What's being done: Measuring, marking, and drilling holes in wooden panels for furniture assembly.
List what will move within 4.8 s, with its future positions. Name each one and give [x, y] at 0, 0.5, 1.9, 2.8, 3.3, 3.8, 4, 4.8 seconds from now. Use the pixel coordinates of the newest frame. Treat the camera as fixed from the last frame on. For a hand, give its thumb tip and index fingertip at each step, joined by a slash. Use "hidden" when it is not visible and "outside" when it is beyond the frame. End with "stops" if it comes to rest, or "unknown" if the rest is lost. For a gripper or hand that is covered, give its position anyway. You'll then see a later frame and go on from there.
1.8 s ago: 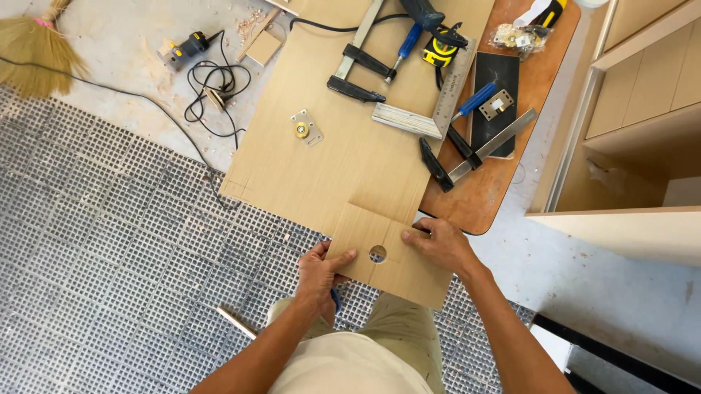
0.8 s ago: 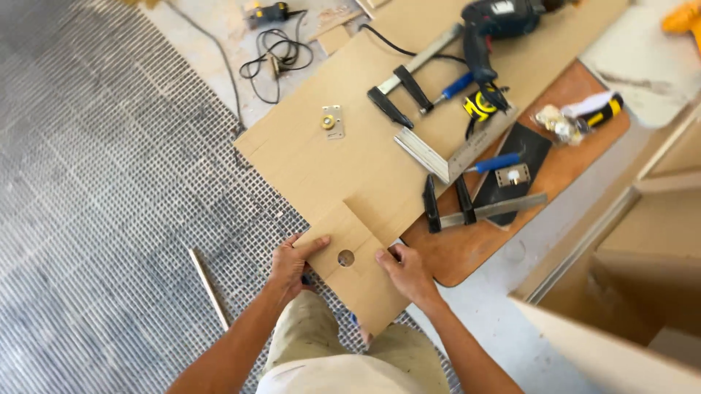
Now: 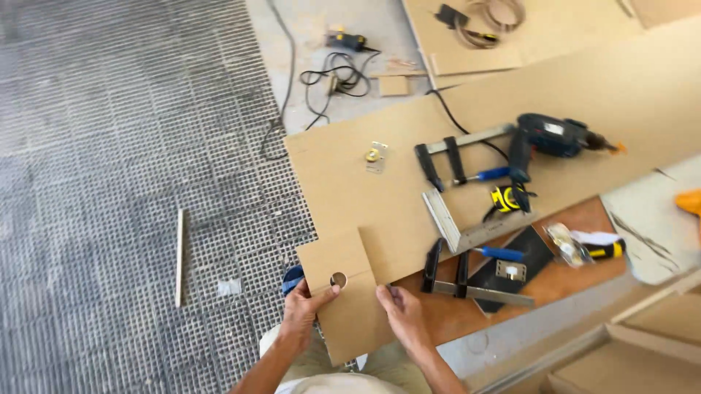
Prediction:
small wooden board with round hole: [346, 295] [334, 285] stops
blue-handled F-clamp: [466, 280] [463, 278] [442, 326] [398, 303] [378, 283] stops
left hand: [336, 290]/[330, 274] [390, 301]/[374, 292] [412, 333]/[408, 329] [338, 316]/[354, 297] [322, 307]/[351, 288] [322, 308]/[351, 290] [324, 327]/[354, 308] [325, 356]/[356, 337]
right hand: [381, 289]/[378, 298] [449, 281]/[456, 262] [442, 336]/[446, 332] [394, 303]/[408, 304] [372, 288]/[378, 275] [370, 281]/[376, 272] [372, 278]/[378, 268] [374, 276]/[386, 275]

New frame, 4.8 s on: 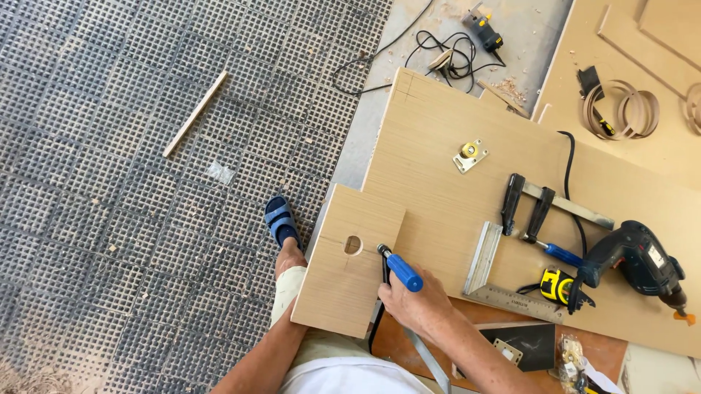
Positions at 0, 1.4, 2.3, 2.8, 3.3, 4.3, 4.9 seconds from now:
blue-handled F-clamp: [389, 293] [403, 318] [383, 296] [384, 299] stops
left hand: [284, 318]/[321, 321] [312, 233]/[343, 241] [344, 234]/[343, 231] [344, 232]/[342, 232] [344, 234]/[343, 232] [344, 237]/[343, 235] [338, 237]/[338, 233]
right hand: [390, 289]/[403, 297] [386, 275]/[426, 280] [390, 260]/[386, 255] [388, 258]/[385, 255] [387, 256]/[386, 255] [399, 267]/[398, 248] [415, 272]/[410, 254]

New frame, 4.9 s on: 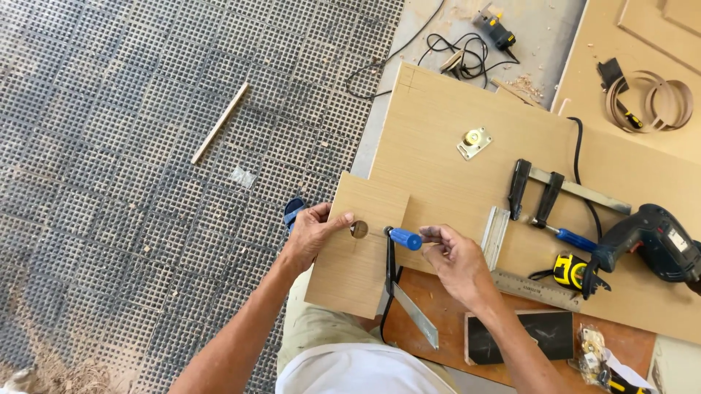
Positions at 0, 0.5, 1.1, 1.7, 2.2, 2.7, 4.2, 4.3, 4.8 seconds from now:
small wooden board with round hole: [357, 245] [363, 260] stops
blue-handled F-clamp: [393, 276] [393, 276] [386, 288] [389, 290] [422, 294] stops
blue-handled F-clamp: [551, 196] [551, 196] [551, 196] [551, 196] [551, 196] [551, 196] [312, 139] [285, 136] [329, 157]
left hand: [351, 217]/[351, 215] [301, 218]/[326, 224] [362, 308]/[369, 305] [376, 283]/[383, 283] [356, 284]/[362, 279] [232, 296]/[235, 291] [337, 122]/[333, 139] [337, 134]/[333, 150] [367, 189]/[382, 203]
right hand: [426, 250]/[422, 233] [449, 244]/[439, 214] [433, 267]/[397, 245] [406, 261]/[412, 250] [467, 278]/[467, 251] [552, 232]/[553, 206] [384, 103]/[367, 114] [345, 115]/[325, 118] [295, 258]/[298, 265]

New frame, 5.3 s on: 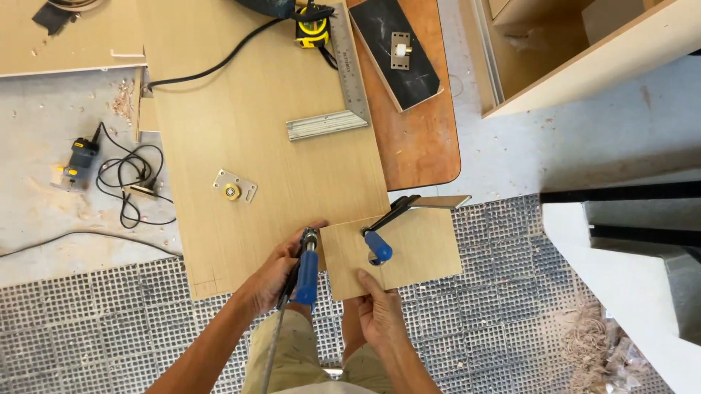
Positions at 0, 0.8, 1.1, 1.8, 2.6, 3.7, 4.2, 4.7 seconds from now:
blue-handled F-clamp: [298, 282] [298, 279] [303, 279] [299, 275] [310, 303] [337, 283] [335, 275] [330, 261]
left hand: [305, 269]/[321, 229] [318, 262]/[328, 223] [323, 256]/[331, 220] [320, 254]/[328, 221] [299, 276]/[305, 269] [310, 289]/[316, 287] [312, 291]/[316, 290] [297, 273]/[302, 272]
right hand: [361, 276]/[369, 266] [365, 272]/[370, 265] [367, 271]/[371, 264] [365, 273]/[367, 267] [393, 315]/[396, 299] [325, 281]/[329, 272] [334, 265]/[334, 257] [332, 242]/[335, 239]

